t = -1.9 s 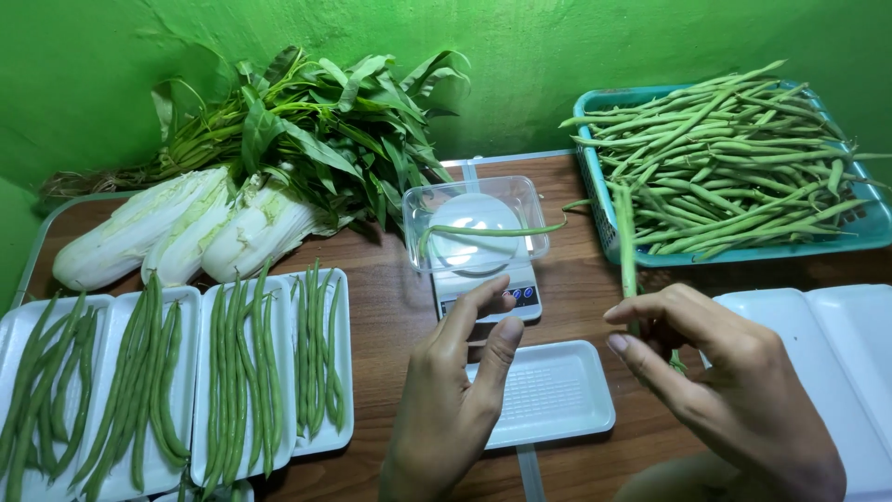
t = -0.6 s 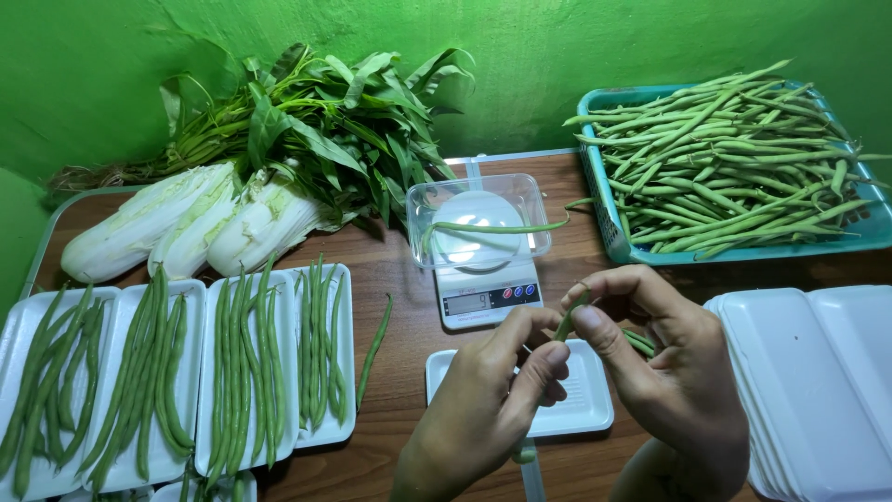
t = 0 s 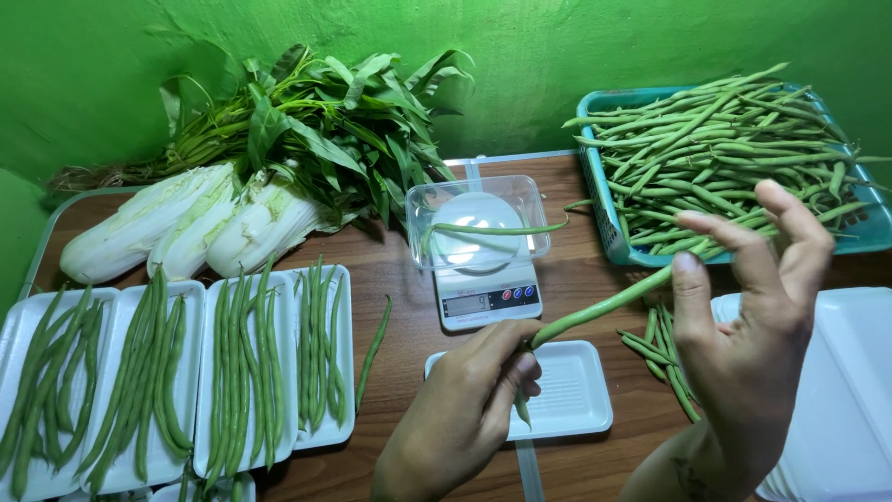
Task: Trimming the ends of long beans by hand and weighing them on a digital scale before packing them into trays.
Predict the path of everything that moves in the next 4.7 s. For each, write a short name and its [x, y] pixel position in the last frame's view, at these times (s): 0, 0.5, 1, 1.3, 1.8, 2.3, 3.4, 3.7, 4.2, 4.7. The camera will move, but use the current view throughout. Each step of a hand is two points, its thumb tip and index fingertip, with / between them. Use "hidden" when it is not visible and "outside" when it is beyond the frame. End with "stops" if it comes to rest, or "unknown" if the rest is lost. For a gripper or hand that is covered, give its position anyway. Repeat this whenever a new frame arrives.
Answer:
green bean: [592, 311] [563, 302] [570, 297] [655, 289] hidden hidden hidden hidden hidden hidden
green bean: [375, 349] [375, 349] [375, 349] [375, 349] hidden hidden [540, 314] [515, 225] [493, 221] [493, 221]
left hand: [527, 361]/[548, 353] [511, 336]/[518, 319] [505, 328]/[511, 314] [495, 335]/[499, 305] [383, 350]/[368, 301] [356, 362]/[358, 321] [489, 339]/[490, 323] [449, 321]/[421, 259] [453, 322]/[432, 261] [472, 331]/[451, 270]
right hand: [687, 256]/[686, 219] [589, 310]/[595, 290] [596, 309]/[595, 292] [702, 321]/[705, 310] [630, 354]/[639, 335] [364, 333]/[369, 329] [603, 336]/[589, 299] [557, 235]/[563, 220] [754, 261]/[718, 207] [716, 246]/[702, 240]

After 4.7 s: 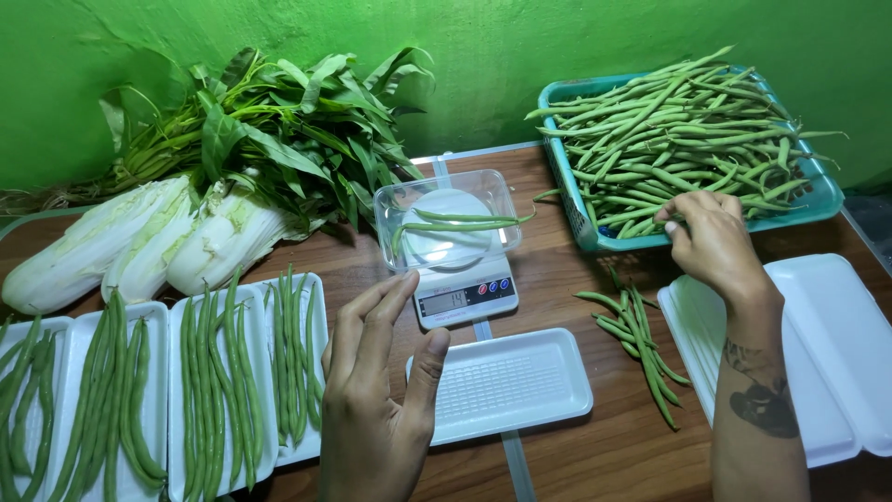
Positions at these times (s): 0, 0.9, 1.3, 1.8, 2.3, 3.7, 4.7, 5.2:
green bean: hidden hidden [640, 172] [655, 105] [419, 285] [388, 283] [453, 328] [457, 231]
green bean: hidden hidden hidden [649, 226] [458, 349] [408, 309] [288, 337] [305, 307]
left hand: [438, 336]/[413, 276] [435, 351]/[413, 289] [436, 353]/[416, 292] [451, 346]/[433, 286] [444, 318]/[459, 303] [476, 304]/[461, 280] [350, 301]/[357, 320] [283, 329]/[325, 255]
right hand: [675, 228]/[662, 224] [718, 205]/[693, 172] [674, 193]/[677, 161] [655, 189]/[654, 182] [485, 335]/[469, 334] [518, 354]/[500, 325] [529, 351]/[514, 325] [511, 242]/[515, 236]

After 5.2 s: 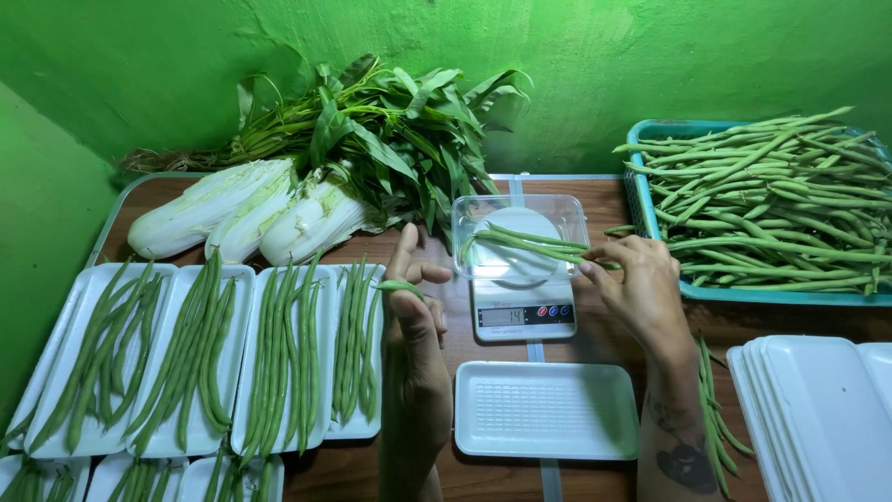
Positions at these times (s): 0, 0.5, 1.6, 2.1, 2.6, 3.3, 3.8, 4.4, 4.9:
green bean: [407, 289] [560, 387] [609, 293] [604, 241] [535, 249] hidden hidden hidden hidden
left hand: [398, 302]/[423, 246] [536, 304]/[561, 280] [523, 327]/[538, 309] [565, 326]/[575, 305] [483, 303]/[479, 272] [485, 309]/[479, 277] [482, 311]/[477, 278] [499, 313]/[493, 286] [492, 314]/[486, 283]
right hand: [585, 267]/[590, 262] [581, 327]/[557, 294] [722, 293]/[719, 254] [578, 297]/[576, 256] [557, 248]/[546, 214] [674, 175]/[704, 148] [696, 236]/[728, 217] [837, 132]/[830, 122] [778, 156]/[773, 128]

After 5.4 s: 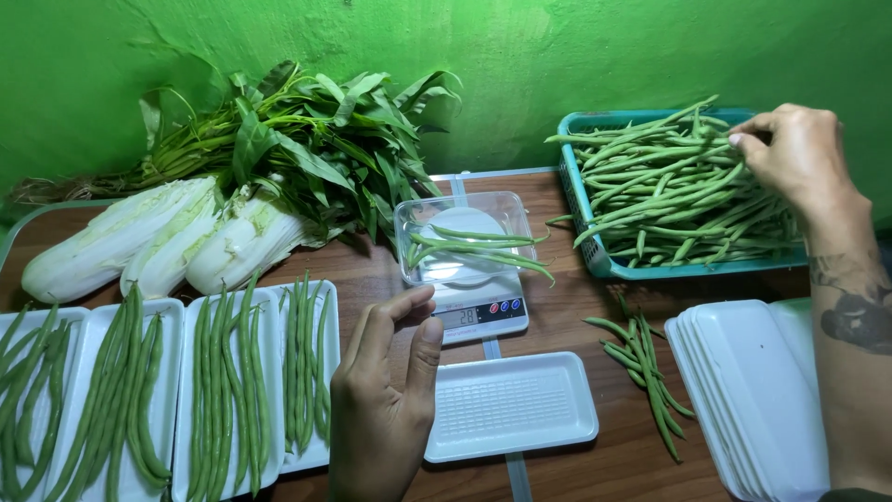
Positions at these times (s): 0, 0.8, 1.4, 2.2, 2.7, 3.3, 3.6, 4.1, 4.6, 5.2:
long green bean: hidden [729, 147] [513, 381] [548, 337] [566, 312] [481, 229] [469, 242] stops
bumpy green bean: hidden [802, 100] [515, 256] [518, 264] [441, 249] [308, 232] [437, 239] [533, 291] [517, 307] [448, 298]
left hand: [433, 327]/[429, 294] [450, 322]/[444, 293] [503, 321]/[516, 304] [513, 312]/[514, 313] [457, 318]/[467, 309] [357, 292]/[358, 274] [421, 305]/[422, 265] [483, 344]/[495, 303] [462, 328]/[466, 309] [441, 307]/[404, 257]
right hand: [731, 143]/[735, 135] [852, 55]/[833, 70] [577, 229]/[540, 210] [520, 307]/[520, 292] [658, 236]/[683, 209] [533, 251]/[525, 237] [508, 245]/[506, 199] [573, 264]/[569, 230] [584, 298]/[582, 279] [550, 347]/[537, 314]

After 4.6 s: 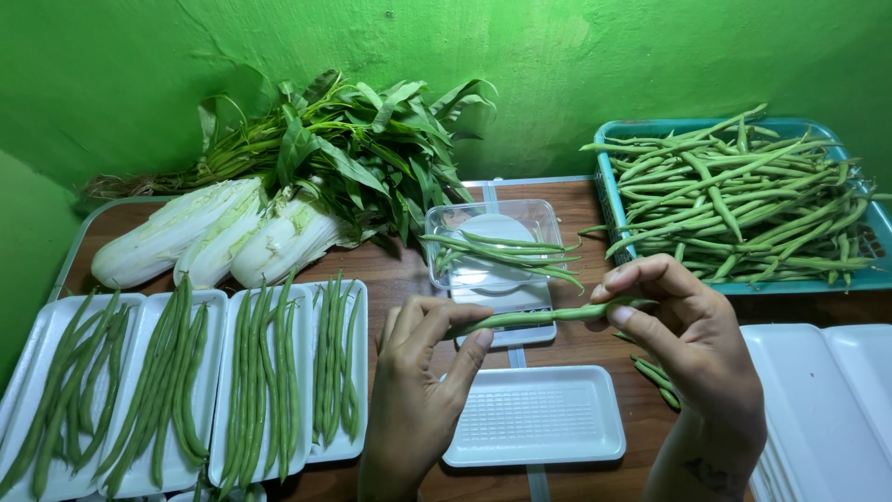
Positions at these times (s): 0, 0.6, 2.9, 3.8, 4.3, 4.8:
bumpy green bean: [544, 317] [474, 304] hidden hidden hidden hidden
long curved green bean: hidden hidden [784, 176] [503, 346] [504, 321] [494, 298]
left hand: [487, 335]/[492, 316] [466, 313]/[433, 263] [483, 318]/[485, 290] [464, 304]/[462, 274] [458, 306]/[462, 278] [519, 321]/[512, 297]
right hand: [614, 312]/[612, 292] [576, 359]/[564, 325] [886, 259]/[882, 248] [534, 406]/[513, 318] [539, 379]/[517, 335] [550, 373]/[534, 332]

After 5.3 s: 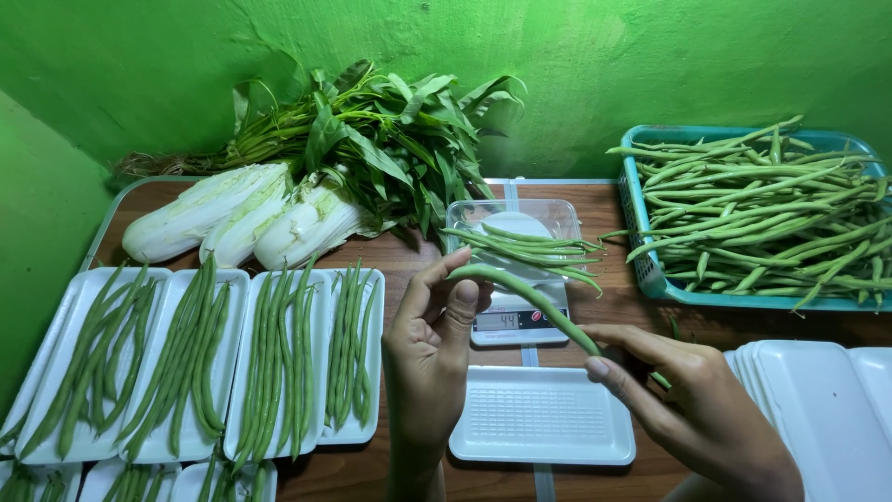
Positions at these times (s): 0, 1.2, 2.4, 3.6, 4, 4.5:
long curved green bean: [546, 307] [539, 311] [544, 313] [528, 303] [520, 295] [478, 296]
left hand: [467, 289]/[467, 253] [449, 292]/[499, 281] [467, 293]/[485, 272] [517, 312]/[505, 276] [543, 336]/[531, 286] [487, 306]/[474, 286]
right hand: [594, 373]/[580, 337] [598, 387]/[583, 350] [598, 385]/[586, 344] [581, 381]/[570, 338] [589, 381]/[573, 336] [642, 346]/[603, 312]

